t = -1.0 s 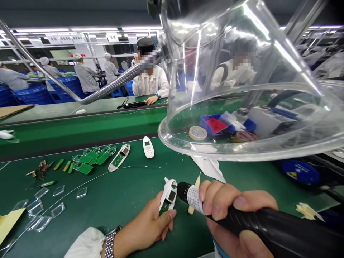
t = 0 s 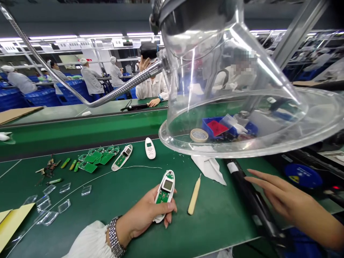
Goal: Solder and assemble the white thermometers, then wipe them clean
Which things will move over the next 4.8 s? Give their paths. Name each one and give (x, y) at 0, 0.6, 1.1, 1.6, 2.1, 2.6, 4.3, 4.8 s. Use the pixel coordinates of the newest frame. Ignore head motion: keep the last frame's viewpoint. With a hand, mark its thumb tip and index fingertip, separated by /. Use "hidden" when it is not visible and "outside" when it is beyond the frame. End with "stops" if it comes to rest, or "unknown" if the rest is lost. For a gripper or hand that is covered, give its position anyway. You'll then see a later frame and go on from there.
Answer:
white thermometer body with green circuit board: (164, 196) (164, 193) (161, 188) (163, 188) (163, 188) (272, 180) (215, 179) (231, 177)
long thin solder wire: (83, 185) (83, 185) (83, 185) (83, 185) (83, 185) (83, 185) (162, 204) (140, 201)
left hand: (178, 205)/(176, 195) (176, 194)/(176, 183) (173, 192)/(172, 181) (168, 195)/(175, 182) (168, 185)/(175, 185) (173, 203)/(176, 189) (165, 214)/(166, 207) unknown
right hand: (261, 193)/(245, 179) (162, 220)/(159, 212) (178, 206)/(171, 202) (174, 210)/(165, 204) (172, 213)/(163, 205) (263, 178)/(261, 171) unknown

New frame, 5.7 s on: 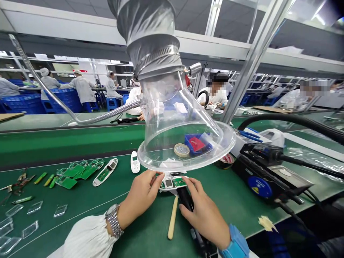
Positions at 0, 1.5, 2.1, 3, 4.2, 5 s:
long thin solder wire: (89, 210) (109, 185) (108, 187) (105, 190) (102, 196) (159, 189)
black corded soldering iron: hidden hidden (213, 188) (216, 184) (213, 177) (220, 185)
left hand: (162, 175)/(163, 177) (167, 177)/(166, 182) (168, 177)/(166, 185) (170, 180)/(167, 186) (170, 182)/(172, 186) (153, 168)/(154, 167)
right hand: (186, 204)/(182, 177) (255, 193)/(256, 199) (206, 187)/(207, 192) (212, 181)/(217, 188) (204, 178)/(209, 180) (214, 178)/(221, 184)

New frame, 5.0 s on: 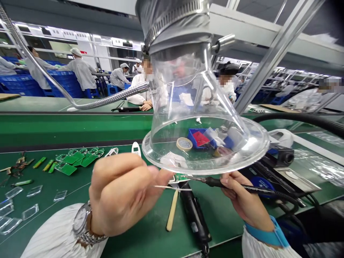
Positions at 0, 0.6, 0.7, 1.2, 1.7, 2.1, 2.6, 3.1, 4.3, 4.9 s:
white thermometer body with green circuit board: (178, 178) (178, 178) (178, 178) (178, 178) (178, 178) (178, 178) (173, 176) (144, 194) (102, 190) (103, 190)
clear fume extractor hood on grey duct: (196, 125) (171, 149) (170, 148) (169, 149) (169, 149) (169, 149) (169, 149) (169, 149) (169, 149) (169, 131)
long thin solder wire: (164, 187) (81, 186) (83, 184) (110, 196) (99, 194) (91, 192) (87, 191) (55, 204) stops
black corded soldering iron: (228, 185) (230, 186) (226, 186) (283, 195) outside (302, 164) stops
white thermometer front cover: (136, 150) (136, 150) (136, 150) (136, 150) (136, 150) (136, 150) (136, 150) (136, 150) (137, 153) (129, 154)
left hand: (162, 166)/(165, 166) (143, 179)/(157, 178) (147, 180)/(157, 177) (160, 206)/(164, 208) unknown
right hand: (221, 177)/(227, 183) (224, 178)/(231, 187) (223, 179)/(229, 187) (284, 191)/(293, 202) (338, 171)/outside (280, 174)/(274, 169) (182, 184)/(177, 170) (152, 207)/(152, 192) (127, 165)/(130, 160) (168, 154)/(156, 134)

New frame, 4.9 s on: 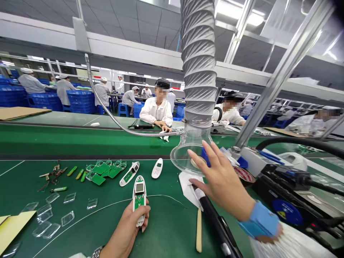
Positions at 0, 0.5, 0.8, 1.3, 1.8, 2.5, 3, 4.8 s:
white thermometer body with green circuit board: (139, 200) (140, 199) (140, 199) (136, 197) (159, 200) outside outside (197, 225)
clear fume extractor hood on grey duct: (197, 149) (187, 142) (189, 145) stops
white thermometer front cover: (157, 168) (157, 168) (157, 168) (158, 168) (176, 200) outside outside hidden
left hand: (149, 203)/(148, 202) (151, 203)/(149, 203) (150, 203)/(149, 202) (150, 195)/(146, 199) (178, 209)/(172, 204) outside outside (188, 205)/(210, 219)
right hand: (199, 169)/(192, 151) (201, 152)/(188, 139) (194, 163)/(187, 151) (154, 177)/(154, 177) (184, 230)/(176, 224) outside outside unknown

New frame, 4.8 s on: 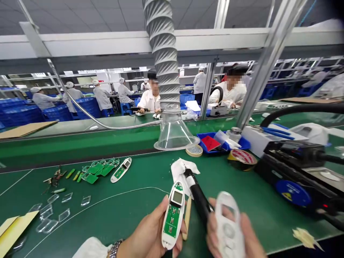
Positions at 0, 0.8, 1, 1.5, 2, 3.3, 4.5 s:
white thermometer body with green circuit board: (174, 214) (153, 202) (153, 197) (154, 195) (157, 218) (144, 197) (145, 195)
black electric screwdriver: (200, 201) (200, 201) (200, 201) (200, 201) (200, 201) (207, 217) (209, 216)
white thermometer front cover: hidden (167, 204) (162, 196) (159, 193) (160, 220) (141, 194) (141, 194)
white wiping cloth: (182, 172) (182, 172) (182, 172) (182, 172) (182, 172) (182, 172) (246, 173)
left hand: (168, 195)/(188, 207) (153, 191)/(163, 197) (155, 199)/(158, 186) (156, 207)/(157, 185) (166, 243)/(172, 219) (150, 196)/(150, 193) (148, 192)/(153, 185)

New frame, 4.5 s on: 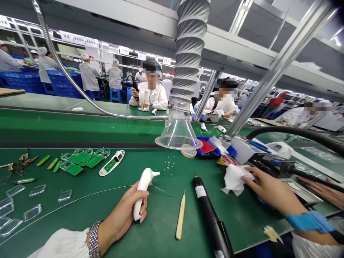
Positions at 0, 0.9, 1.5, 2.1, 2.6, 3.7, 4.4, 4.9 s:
white thermometer body with green circuit board: (142, 193) (154, 191) (149, 193) (150, 195) (151, 195) (152, 193) stops
black electric screwdriver: (211, 219) (265, 181) (231, 182) (229, 209) (230, 212) (221, 228) (209, 225) (204, 224)
white wiping cloth: (235, 178) hidden hidden (230, 184) stops
left hand: (148, 190)/(151, 182) (164, 187)/(164, 183) (164, 190)/(160, 190) (166, 196)/(161, 190) (167, 198)/(162, 191) (164, 189)/(161, 192) (163, 188)/(159, 193) (163, 187)/(158, 193)
right hand: (241, 173)/(242, 170) (241, 173)/(251, 164) (218, 173)/(222, 167) (253, 217)/(240, 195) (253, 216)/(239, 196) (257, 245)/(239, 214) (218, 233)/(213, 212) (210, 234)/(206, 212)

